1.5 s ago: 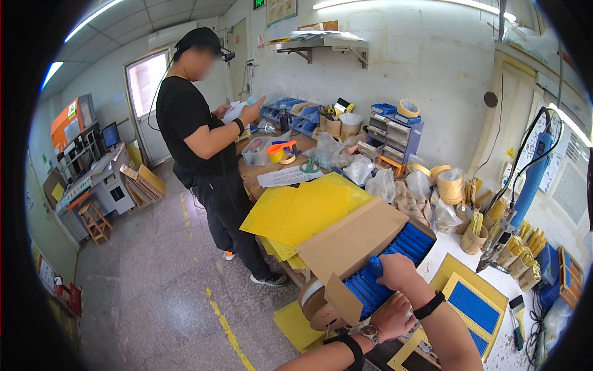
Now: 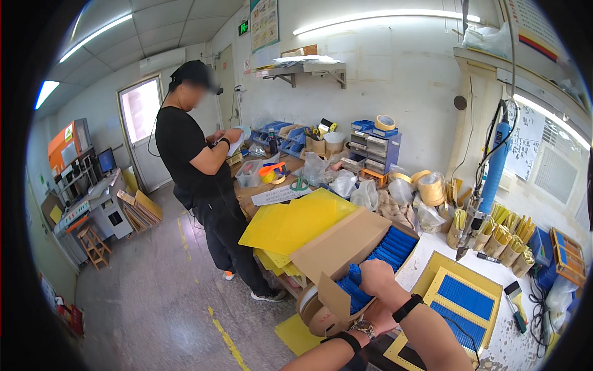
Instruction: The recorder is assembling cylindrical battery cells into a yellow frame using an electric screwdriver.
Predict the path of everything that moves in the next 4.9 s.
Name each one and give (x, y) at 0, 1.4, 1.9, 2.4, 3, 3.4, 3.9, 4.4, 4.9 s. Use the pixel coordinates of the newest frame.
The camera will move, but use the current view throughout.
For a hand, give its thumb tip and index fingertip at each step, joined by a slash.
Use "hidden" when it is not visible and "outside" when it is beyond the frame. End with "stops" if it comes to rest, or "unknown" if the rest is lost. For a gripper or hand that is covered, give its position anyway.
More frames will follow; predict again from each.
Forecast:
bunch of blue cylindrical cells: (356, 276) outside outside outside outside outside hidden hidden hidden
left hand: (407, 312)/(400, 305) outside outside outside outside outside outside outside outside
right hand: (369, 281)/(368, 277) outside outside/(437, 355) outside/(438, 352) outside/(408, 370) outside outside/(389, 370) outside/(383, 368) outside

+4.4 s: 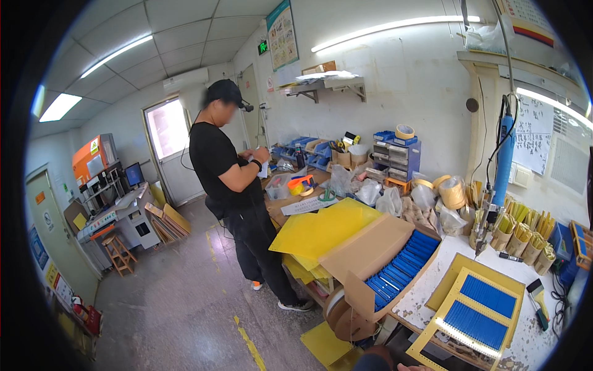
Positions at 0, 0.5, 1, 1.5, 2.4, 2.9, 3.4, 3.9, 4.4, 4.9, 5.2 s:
bunch of blue cylindrical cells: hidden hidden outside outside outside outside (438, 369) (453, 361) (422, 364) (409, 367) outside
left hand: outside outside outside outside outside outside outside outside outside/(437, 366) outside outside
right hand: outside/(405, 365) outside outside/(409, 368) outside/(409, 368) outside outside outside (480, 349)/(465, 350) (447, 361)/(441, 349) outside/(441, 357) outside/(417, 360)

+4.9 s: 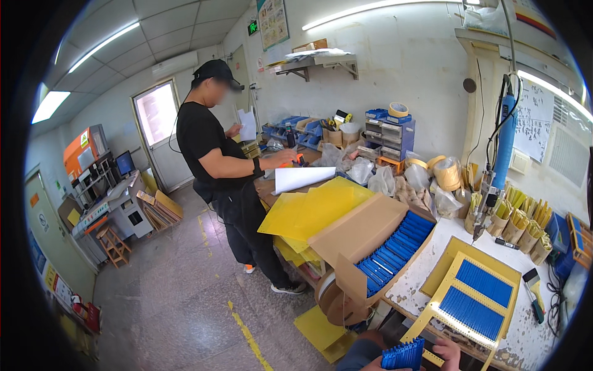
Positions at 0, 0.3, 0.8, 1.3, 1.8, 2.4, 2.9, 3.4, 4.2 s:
bunch of blue cylindrical cells: (403, 355) (399, 365) (399, 366) (398, 366) (398, 367) stops
left hand: outside/(422, 364) outside outside outside outside outside outside outside outside
right hand: outside/(437, 347) outside/(412, 350) outside/(413, 350) outside/(410, 352) outside/(408, 354) outside/(406, 355) outside/(405, 355) stops

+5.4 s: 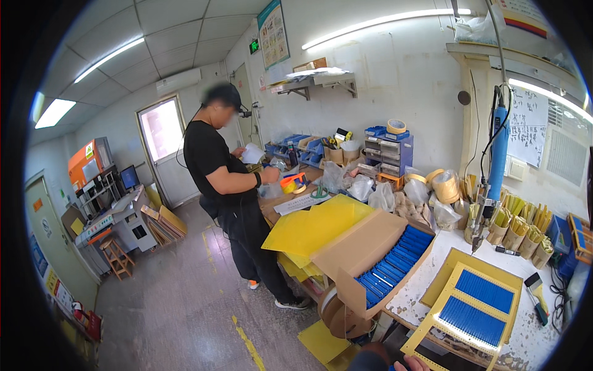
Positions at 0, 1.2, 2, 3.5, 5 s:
bunch of blue cylindrical cells: (394, 368) outside outside outside outside
left hand: outside outside outside outside (401, 370)/outside
right hand: outside/(401, 365) outside/(400, 367) outside/(398, 367) outside/(414, 364) outside/(414, 363)

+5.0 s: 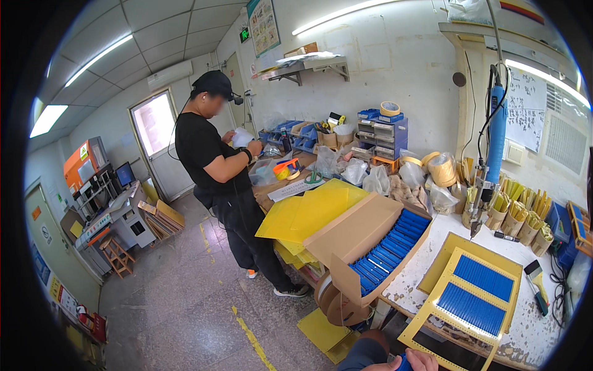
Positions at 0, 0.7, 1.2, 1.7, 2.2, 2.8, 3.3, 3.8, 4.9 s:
bunch of blue cylindrical cells: (404, 364) (387, 350) (373, 332) (360, 330) (356, 336) (415, 347) (431, 349) (439, 350) (441, 352)
yellow frame with rows of blue cells: (470, 308) (469, 308) (470, 308) (468, 315) (459, 310) (442, 303) stops
left hand: (398, 360)/(417, 370) (379, 326)/(409, 338) (355, 314)/(387, 320) (342, 311)/(374, 318) (343, 318)/(368, 325) (407, 330)/(423, 350) (425, 330)/(444, 344) (432, 330)/(451, 343) (433, 335)/(450, 344)
right hand: outside/(410, 353) outside (450, 366)/(434, 364) (441, 370)/(431, 370) (426, 366)/(414, 364) (409, 357)/(392, 363) outside (504, 327)/(495, 329) (468, 351)/(470, 355)

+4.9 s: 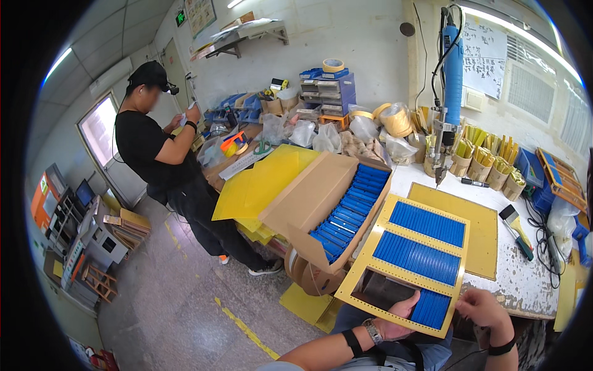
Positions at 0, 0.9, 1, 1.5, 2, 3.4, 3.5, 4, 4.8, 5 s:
blue electric screwdriver: (452, 83) (452, 75) (449, 77) (523, 100) (559, 167) (522, 231) (524, 230) (526, 224) (538, 191) (526, 212)
right hand: (458, 305)/(461, 308) (451, 101)/(459, 93) (445, 95)/(456, 88) (518, 106)/(503, 85) (541, 184)/(535, 155) (491, 248)/(499, 221) (491, 248)/(499, 222) (495, 240)/(502, 219) (511, 207)/(514, 179) (499, 227)/(504, 200)

